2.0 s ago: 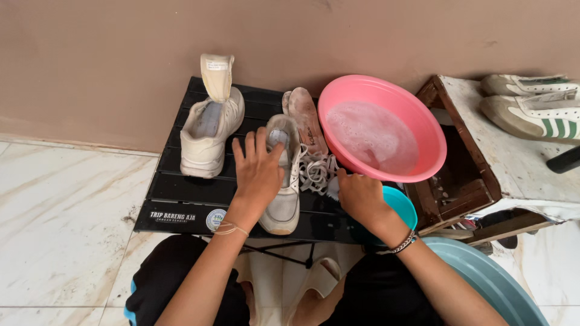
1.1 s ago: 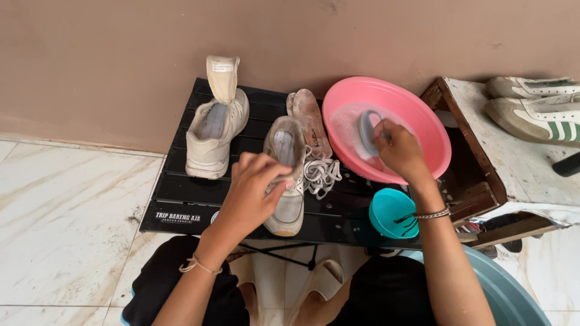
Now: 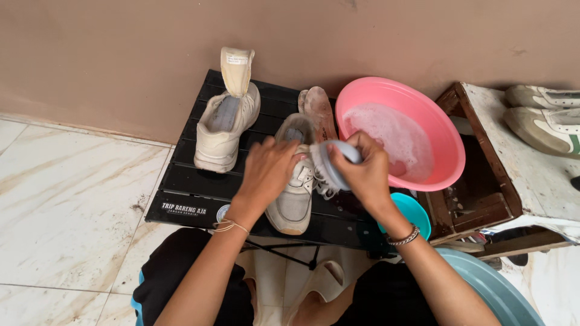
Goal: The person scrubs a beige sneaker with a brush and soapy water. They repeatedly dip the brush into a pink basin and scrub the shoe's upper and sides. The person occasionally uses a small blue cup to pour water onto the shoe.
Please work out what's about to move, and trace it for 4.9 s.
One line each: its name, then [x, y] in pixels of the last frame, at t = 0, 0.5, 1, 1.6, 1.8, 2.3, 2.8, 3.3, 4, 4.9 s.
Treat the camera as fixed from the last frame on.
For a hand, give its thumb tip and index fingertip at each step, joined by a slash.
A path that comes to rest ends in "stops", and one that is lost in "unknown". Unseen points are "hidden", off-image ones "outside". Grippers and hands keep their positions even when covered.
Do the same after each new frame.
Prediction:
beige sneaker: [293, 176] [301, 174] stops
gray-blue scrub brush: [335, 163] [328, 147] [323, 160] [317, 160] [322, 159] [322, 158] [322, 157] [320, 165] [328, 150] [321, 164]
left hand: [301, 157]/[300, 145] [303, 152]/[301, 149] [301, 155]/[308, 157] [300, 153]/[304, 153] [299, 155]/[305, 152] [307, 170]/[309, 150] [310, 171]/[317, 147] [305, 171]/[313, 148] [310, 168]/[312, 144] [308, 169]/[318, 147]
right hand: [332, 145]/[344, 151] [316, 146]/[330, 150] [313, 158]/[328, 163] [305, 159]/[323, 163] [310, 161]/[326, 159] [310, 159]/[323, 158] [311, 159]/[323, 158] [309, 167]/[324, 165] [315, 151]/[329, 151] [308, 166]/[323, 164]

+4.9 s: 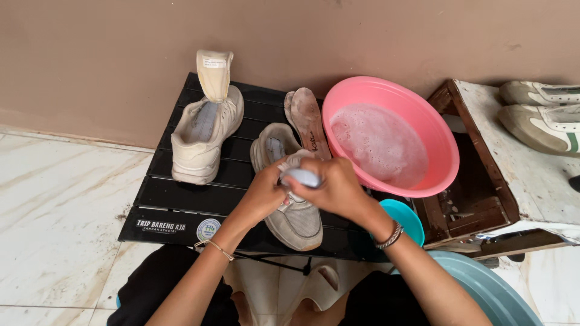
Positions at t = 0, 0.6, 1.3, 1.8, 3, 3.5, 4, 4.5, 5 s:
gray-blue scrub brush: [301, 178] [316, 162] [304, 175] [311, 169] [314, 183] [330, 173] [314, 195] [317, 171] [324, 165]
left hand: [291, 181]/[301, 157] [296, 182]/[298, 155] [296, 184]/[307, 185] [300, 178]/[304, 152] [294, 181]/[303, 156] [297, 180]/[298, 159] [292, 176]/[297, 163] [295, 172]/[295, 156] [301, 172]/[302, 156]
right hand: [287, 181]/[303, 179] [303, 163]/[318, 162] [290, 175]/[308, 180] [299, 169]/[313, 172] [300, 188]/[315, 185] [315, 173]/[331, 177] [299, 193]/[310, 200] [306, 171]/[316, 174] [310, 164]/[322, 170]

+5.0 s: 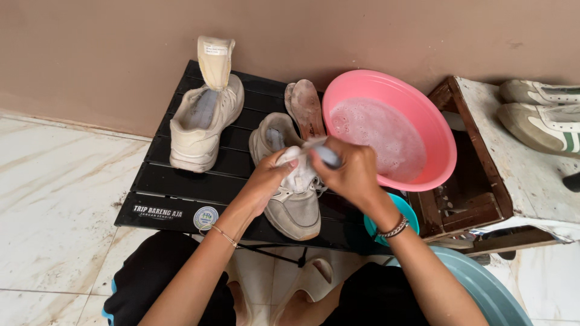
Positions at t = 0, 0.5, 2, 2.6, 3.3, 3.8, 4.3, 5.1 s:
beige sneaker: [286, 177] [287, 176] [287, 177] [287, 176] [283, 177] [250, 193] [270, 185] [286, 182]
gray-blue scrub brush: [324, 155] [333, 152] [320, 176] [326, 175] [394, 158] [334, 152] [277, 188] [297, 173]
left hand: [300, 162]/[302, 147] [303, 164]/[305, 148] [299, 166]/[304, 152] [301, 164]/[305, 152] [291, 164]/[286, 149] [245, 179]/[239, 170] [260, 184]/[270, 159] [284, 174]/[288, 161]
right hand: [310, 153]/[322, 159] [321, 148]/[337, 157] [305, 181]/[320, 186] [311, 180]/[323, 184] [373, 148]/[382, 146] [325, 152]/[333, 151] [272, 192]/[276, 188] [285, 179]/[287, 174]

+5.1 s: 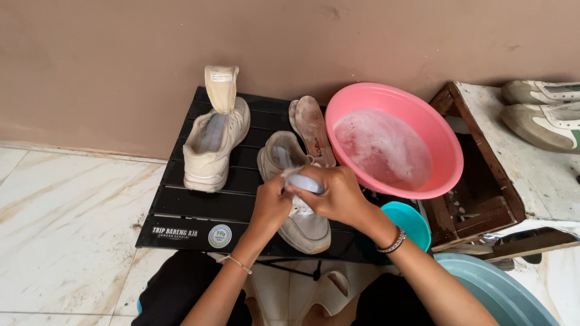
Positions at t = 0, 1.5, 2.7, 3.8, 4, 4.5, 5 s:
gray-blue scrub brush: [304, 183] [316, 176] [308, 191] [309, 196] [310, 185] [315, 199] [316, 184]
right hand: [292, 189]/[294, 184] [306, 182]/[308, 180] [296, 196]/[299, 192] [296, 196]/[304, 196] [303, 187]/[312, 184] [308, 208]/[315, 203] [306, 187]/[314, 183]

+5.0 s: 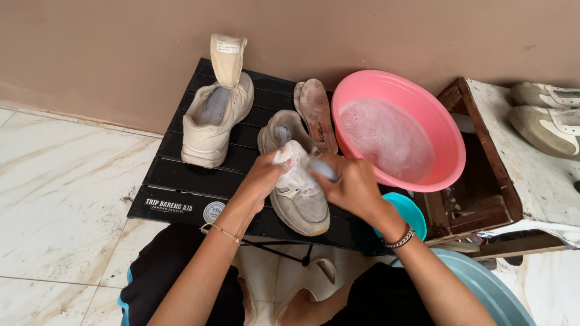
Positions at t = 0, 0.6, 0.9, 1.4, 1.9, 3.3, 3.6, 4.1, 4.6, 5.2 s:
gray-blue scrub brush: [322, 169] [325, 175] [322, 182] [314, 177] [324, 177] [330, 165] [333, 163] [326, 163] [316, 175] [357, 157]
left hand: [297, 163]/[297, 151] [295, 163]/[296, 155] [296, 163]/[296, 155] [296, 156]/[295, 146] [301, 158]/[298, 146] [294, 147]/[296, 138] [302, 157]/[312, 144] [299, 172]/[310, 152] [294, 170]/[304, 150] [295, 180]/[298, 158]
right hand: [312, 172]/[319, 169] [317, 181]/[323, 177] [314, 191]/[316, 183] [304, 183]/[316, 180] [318, 184]/[325, 180] [318, 164]/[327, 162] [315, 161]/[321, 159] [313, 160]/[322, 163] [301, 176]/[308, 176] [353, 147]/[356, 149]

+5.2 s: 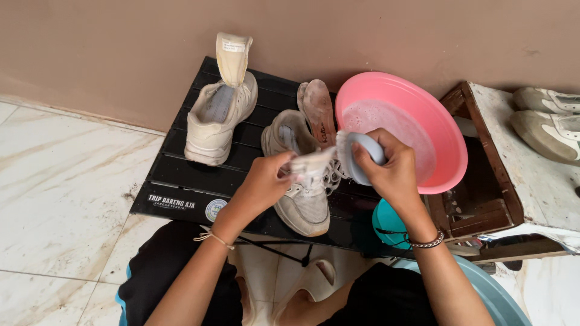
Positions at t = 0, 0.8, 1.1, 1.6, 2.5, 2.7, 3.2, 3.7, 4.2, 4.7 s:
gray-blue scrub brush: [360, 156] [321, 182] [317, 182] [331, 164] [339, 152] [333, 167] [332, 160] [341, 146] [330, 157] [329, 161]
left hand: [298, 177]/[300, 156] [304, 157]/[306, 154] [301, 157]/[305, 151] [302, 156]/[308, 172] [306, 174]/[306, 179] [305, 174]/[304, 180] [313, 176]/[315, 160] [310, 178]/[317, 156] [310, 176]/[321, 157] [308, 176]/[313, 174]
right hand: [356, 145]/[359, 148] [311, 185]/[315, 178] [308, 187]/[309, 182] [325, 168]/[329, 164] [332, 153]/[338, 152] [318, 173]/[323, 168] [320, 164]/[322, 159] [330, 145]/[330, 143] [315, 160]/[319, 154] [315, 165]/[317, 160]

